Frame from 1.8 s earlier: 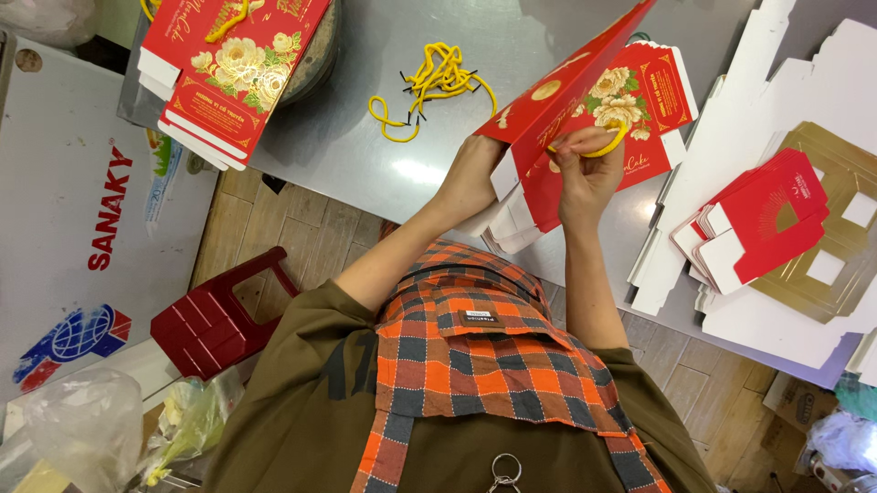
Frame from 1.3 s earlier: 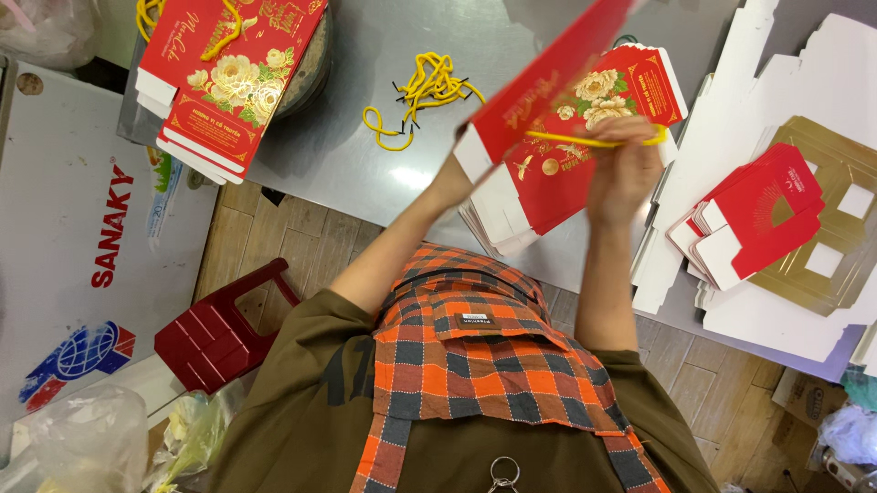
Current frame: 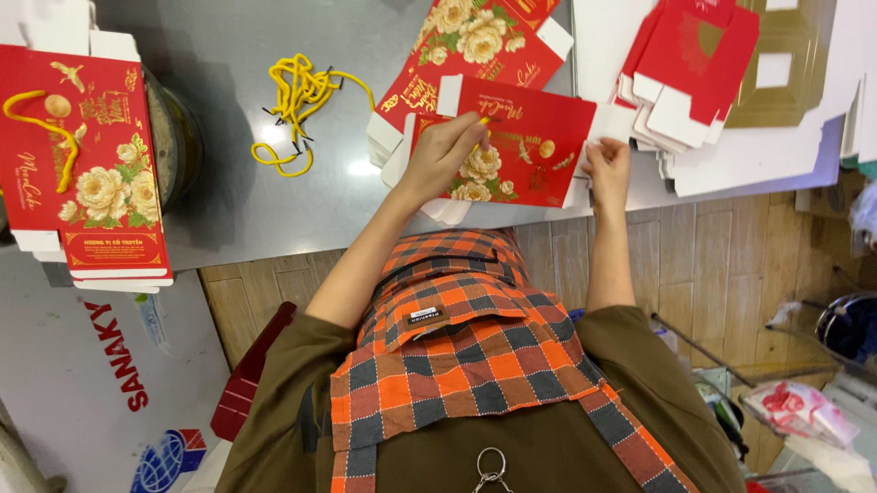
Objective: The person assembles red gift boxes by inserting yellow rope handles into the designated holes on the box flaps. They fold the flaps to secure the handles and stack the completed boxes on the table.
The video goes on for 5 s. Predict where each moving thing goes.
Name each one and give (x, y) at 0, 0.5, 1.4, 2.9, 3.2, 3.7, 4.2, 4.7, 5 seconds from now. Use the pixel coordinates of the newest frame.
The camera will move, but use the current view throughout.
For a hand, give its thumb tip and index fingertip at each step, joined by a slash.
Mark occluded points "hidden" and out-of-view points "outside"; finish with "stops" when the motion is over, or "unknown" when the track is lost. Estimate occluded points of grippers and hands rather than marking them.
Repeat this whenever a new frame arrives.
red floral gift box: (514, 145) (460, 152) (423, 142) (421, 157) (418, 160) (424, 155) (420, 166) (410, 196) (372, 117)
yellow rope handle: (484, 122) (451, 154) (401, 132) hidden (396, 149) (396, 100) (414, 121) (406, 156) (346, 86)
left hand: (479, 129)/(479, 146) (470, 132)/(476, 126) (474, 138)/(471, 131) (466, 137)/(455, 136) (457, 127)/(451, 129) (379, 85)/(377, 85) (407, 133)/(404, 84) (402, 166)/(392, 142) (345, 92)/(326, 54)
right hand: (591, 144)/(601, 138) (535, 146)/(532, 143) (504, 139)/(488, 130) (481, 162)/(477, 155) (479, 155)/(473, 150) (500, 168)/(501, 148) (514, 153)/(509, 143) (507, 134)/(512, 111) (478, 162)/(467, 128)

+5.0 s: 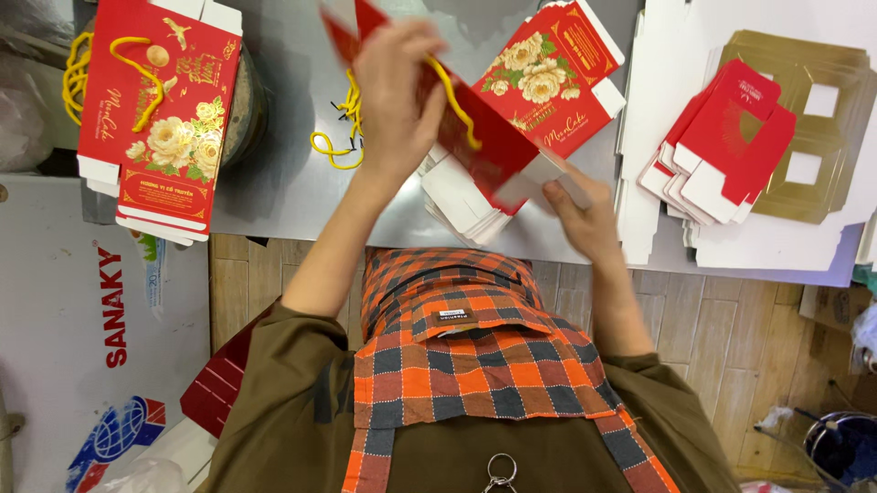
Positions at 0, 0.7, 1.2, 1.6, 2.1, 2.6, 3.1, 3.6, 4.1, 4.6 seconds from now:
red floral gift box: (459, 126) (458, 161) (474, 197) (472, 194) (447, 181) (442, 187) (452, 209) (427, 200) (433, 200) (435, 196)
yellow rope handle: (449, 93) (408, 140) (448, 141) (480, 141) hidden hidden hidden hidden hidden hidden
yellow rope handle: hidden hidden hidden (365, 80) (345, 71) (413, 135) hidden hidden hidden hidden
small bunch of yellow ropes: (345, 116) (345, 116) (345, 116) (346, 89) (365, 88) (386, 97) stops
left hand: (445, 98)/(443, 62) (404, 156)/(421, 130) (424, 169)/(449, 149) (392, 94)/(384, 87) (341, 46)/(346, 46) (478, 154)/(473, 153) (476, 170)/(476, 168) (493, 164)/(490, 160) (498, 174)/(494, 170) (500, 183)/(501, 176)
right hand: (540, 188)/(538, 156) (515, 136)/(532, 108) (516, 166)/(514, 164) (534, 168)/(528, 162) (536, 157)/(510, 152) (543, 154)/(513, 149) (524, 172)/(497, 173) (541, 176)/(500, 169) (503, 183)/(487, 182) (501, 183)/(491, 180)

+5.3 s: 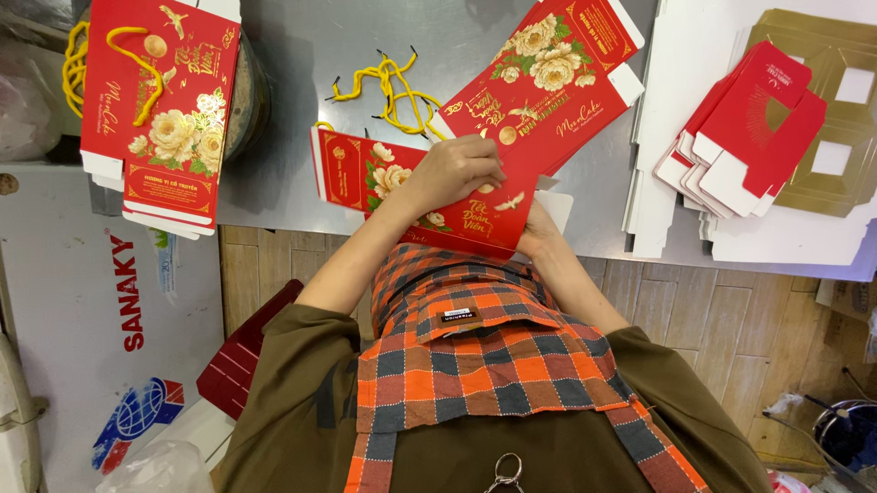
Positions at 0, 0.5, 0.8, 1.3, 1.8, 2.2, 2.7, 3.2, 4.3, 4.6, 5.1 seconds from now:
red floral gift box: (432, 189) (435, 195) (433, 197) (435, 196) (504, 169) (502, 158) (494, 163) (517, 164) (525, 152) (548, 152) (527, 146)
yellow rope handle: (482, 134) (483, 150) (483, 158) (481, 152) (442, 103) (465, 107) (496, 98) (496, 103) (494, 113) (525, 113) (564, 103)
left hand: (497, 184)/(495, 180) (495, 171)/(484, 164) (489, 150)/(475, 146) (487, 134)/(475, 128) (341, 93)/(337, 87) (391, 108)/(384, 99) (468, 125)/(454, 110) (403, 129)/(420, 140) (456, 148)/(467, 146) (416, 136)/(463, 126) (456, 147)/(504, 137)
right hand: (505, 185)/(490, 181) (509, 183)/(495, 178) (508, 184)/(493, 177) (525, 173)/(499, 163) (584, 122)/(578, 126) (568, 114)/(592, 112) (487, 121)/(488, 113) (490, 123)/(493, 119) (540, 91)/(542, 90) (587, 108)/(602, 108) (527, 134)/(533, 129)

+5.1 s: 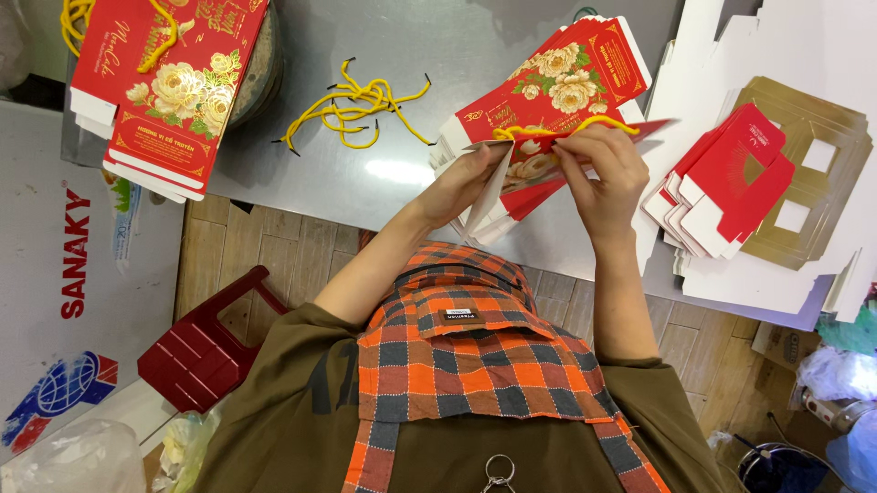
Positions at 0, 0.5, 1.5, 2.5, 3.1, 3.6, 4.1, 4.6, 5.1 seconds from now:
red floral gift box: (555, 157) (562, 199) (553, 204) (564, 212) (559, 213) (558, 197) (568, 145) (524, 232) (483, 202)
yellow rope handle: (528, 131) (530, 145) (535, 169) (541, 166) (549, 162) (542, 144) (550, 106) (536, 203) (526, 173)
yellow rope handle: (600, 122) (658, 175) (593, 186) (572, 195) (620, 175) (613, 156) (609, 159) (570, 157) (567, 184)
left hand: (486, 149)/(529, 146) (489, 152)/(526, 158) (520, 185)/(540, 184) (522, 178)/(531, 166) (516, 192)/(528, 186) (510, 189)/(520, 181) (487, 168)/(522, 141) (442, 227)/(484, 190) (419, 199)/(446, 176)
right hand: (558, 146)/(567, 142) (548, 162)/(563, 155) (566, 183)/(596, 179) (562, 191)/(568, 187) (572, 184)/(583, 184) (572, 171)/(588, 174) (613, 165)/(628, 175) (570, 147)/(554, 131) (585, 189)/(583, 179)

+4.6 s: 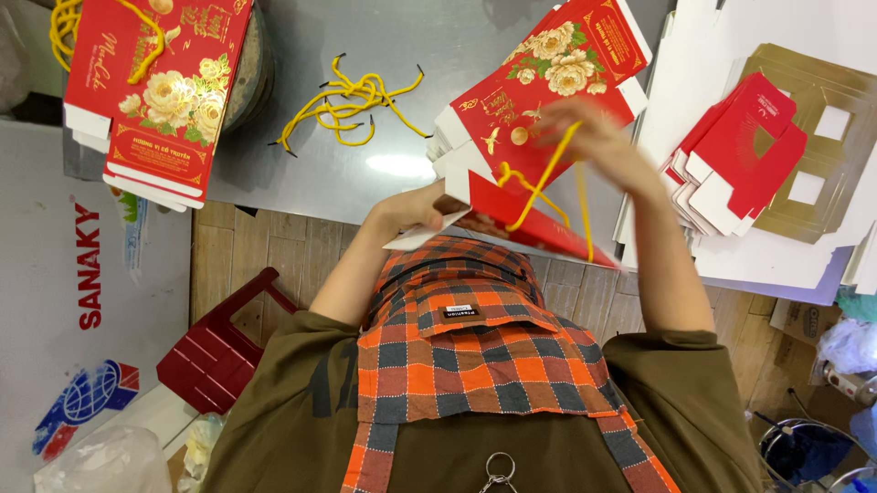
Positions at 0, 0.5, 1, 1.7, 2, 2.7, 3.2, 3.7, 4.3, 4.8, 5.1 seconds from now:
red floral gift box: (521, 222) (486, 193) (498, 150) (470, 61) (391, 65) (334, 98) (313, 112) (527, 90) outside (794, 3) (794, 3)
yellow rope handle: (532, 192) (519, 162) (429, 139) (299, 105) (148, 64) (202, 31) hidden hidden hidden hidden hidden
yellow rope handle: (565, 144) (571, 172) (438, 170) (461, 100) (413, 87) (338, 113) (332, 125) (544, 136) (799, 29) (813, 19) (813, 19)
stack of red gift boxes with handles: (158, 85) (158, 85) (158, 85) (158, 85) (158, 85) (158, 85) (317, 118) (573, 83) (808, 11) (782, 16) (782, 16)
small bunch of yellow ropes: (349, 101) (349, 101) (349, 101) (349, 101) (349, 101) (349, 101) (349, 101) (349, 101) (349, 101) (435, 106) (452, 105)
left hand: (436, 221)/(480, 180) (412, 194)/(440, 169) (346, 143)/(381, 140) (323, 139)/(316, 119) (120, 98)/(115, 91) (275, 109)/(222, 60) (288, 134)/(242, 98) (536, 102)/(528, 58) (563, 102)/(551, 78) (443, 119)/(420, 78) (437, 100)/(428, 91)
right hand: (564, 133)/(547, 117) (579, 176)/(578, 166) (423, 234)/(408, 218) (472, 120)/(471, 95) (386, 134)/(404, 85) (345, 171)/(343, 176) (363, 123)/(365, 95) (634, 99)/(646, 71) outside (722, 121)/(717, 122) (679, 142)/(716, 140)

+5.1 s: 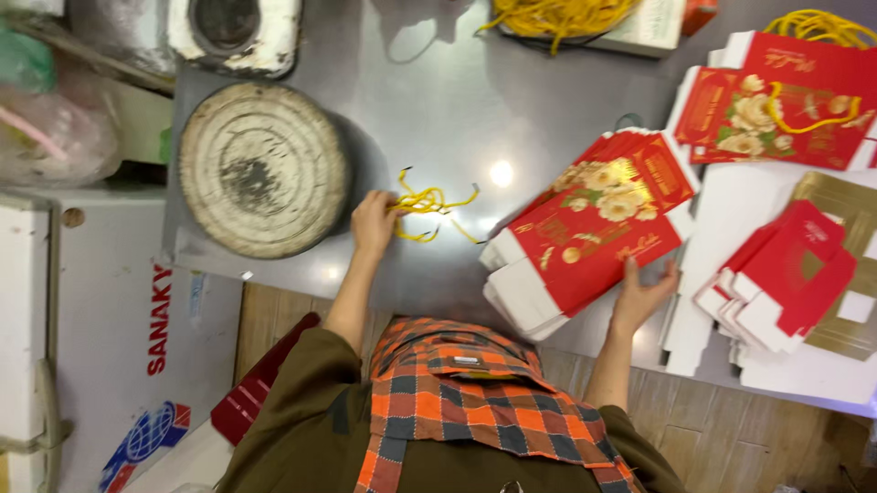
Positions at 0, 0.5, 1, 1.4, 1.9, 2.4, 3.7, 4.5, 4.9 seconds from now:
small bunch of yellow ropes: (425, 205) (397, 239) (380, 218) stops
yellow rope handle: hidden (410, 268) (537, 325) (598, 357) hidden hidden (515, 370) (528, 366) (526, 362)
red floral gift box: (592, 230) (592, 230) (592, 230) (556, 228) (569, 206) (585, 213) (623, 270) (597, 255) (586, 252)
left hand: (401, 207)/(393, 199) (398, 252)/(408, 243) (476, 273)/(481, 245) (477, 211)/(474, 199) (487, 198)/(480, 179) (529, 209)/(538, 202) (513, 307)/(528, 292) (504, 317)/(511, 299) (503, 317)/(510, 297)
right hand: (630, 257)/(669, 257) (406, 278)/(418, 241) (538, 318)/(539, 312) (587, 334)/(589, 329) (553, 247)/(558, 236) (543, 255)/(544, 249) (523, 333)/(530, 337) (523, 332)/(541, 344) (515, 332)/(536, 339)

